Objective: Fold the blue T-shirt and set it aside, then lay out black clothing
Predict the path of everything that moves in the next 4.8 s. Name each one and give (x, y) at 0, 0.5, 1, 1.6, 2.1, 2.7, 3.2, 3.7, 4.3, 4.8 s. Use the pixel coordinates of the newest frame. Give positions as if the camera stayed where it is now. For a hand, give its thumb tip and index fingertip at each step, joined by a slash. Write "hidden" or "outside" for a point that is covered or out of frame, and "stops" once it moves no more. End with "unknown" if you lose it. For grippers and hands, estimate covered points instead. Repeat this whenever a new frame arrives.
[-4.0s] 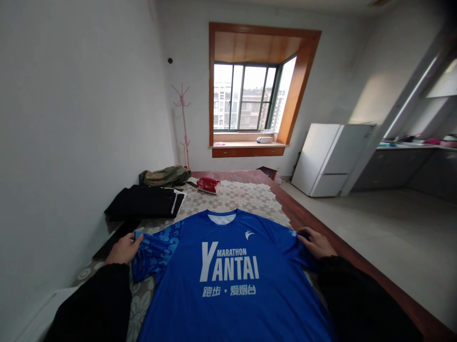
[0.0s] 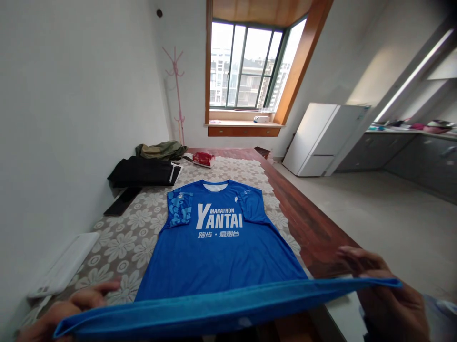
blue marathon T-shirt: (221, 255) (223, 258) (227, 263) (220, 230) (220, 230) (220, 231) (221, 241) (220, 229) (215, 211) (215, 210)

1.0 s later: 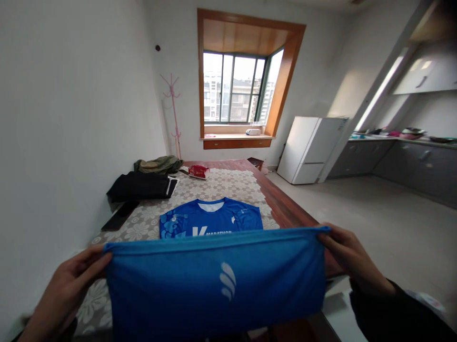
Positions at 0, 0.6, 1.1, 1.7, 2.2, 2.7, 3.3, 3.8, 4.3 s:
blue marathon T-shirt: (218, 266) (215, 240) (214, 239) (214, 240) (216, 250) (214, 236) (210, 220) stops
left hand: (122, 240)/(121, 239) (167, 203)/(166, 205) (156, 238)/(152, 244) (147, 273)/(139, 290) unknown
right hand: (318, 237)/(316, 239) (251, 198)/(252, 201) (269, 224)/(271, 226) (287, 263)/(293, 272) (298, 269)/(295, 265) (288, 234)/(287, 236) (252, 198)/(253, 202) (243, 202)/(242, 199) (233, 210)/(232, 208)

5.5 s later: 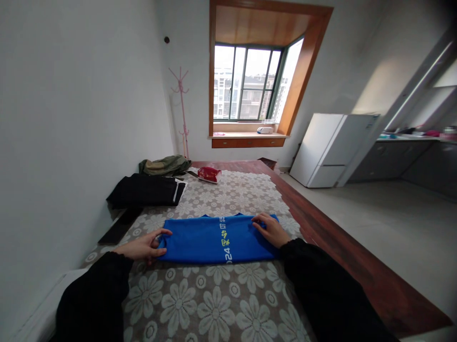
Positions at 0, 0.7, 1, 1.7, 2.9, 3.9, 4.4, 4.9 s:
blue marathon T-shirt: (220, 239) (221, 240) (222, 240) hidden (238, 237) stops
left hand: (169, 251)/(170, 237) (175, 241)/(174, 240) (173, 244)/(176, 234) unknown
right hand: (254, 224)/(252, 224) (255, 224)/(253, 224) (255, 224)/(253, 223) (257, 218)/(248, 217) (254, 239)/(242, 216) (256, 232)/(250, 222) (262, 231)/(268, 226) (262, 237)/(263, 226)

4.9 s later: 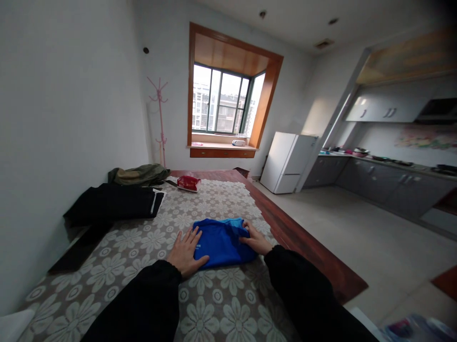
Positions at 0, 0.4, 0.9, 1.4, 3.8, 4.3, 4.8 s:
blue marathon T-shirt: (223, 243) (233, 238) (270, 218) (274, 218) (278, 218) stops
black garment: (112, 199) (112, 199) (112, 199) (112, 199) (182, 233) (189, 208) (191, 220)
left hand: (208, 257)/(203, 233) (207, 252)/(202, 230) (207, 254)/(204, 236) (205, 252)/(204, 237) (200, 246)/(200, 242) unknown
right hand: (241, 240)/(242, 229) (252, 227)/(248, 215) (281, 211)/(284, 201) (267, 218)/(266, 211) (204, 246)/(201, 221) (234, 208)/(233, 204) (239, 212)/(240, 207)

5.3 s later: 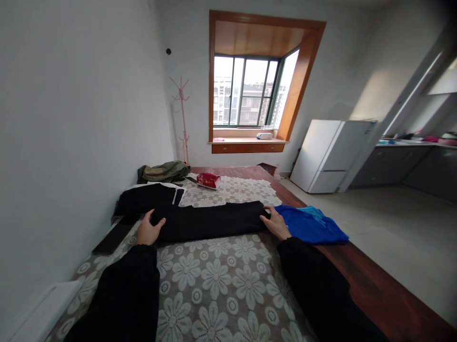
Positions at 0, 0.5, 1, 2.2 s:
black garment: (211, 221) (211, 227) (211, 228) (214, 261)
left hand: (163, 220)/(155, 211) (159, 221)/(159, 217) (152, 224)/(150, 218) (155, 226)/(152, 228)
right hand: (263, 217)/(264, 209) (260, 219)/(258, 207) (262, 215)/(257, 210) (264, 216)/(266, 219)

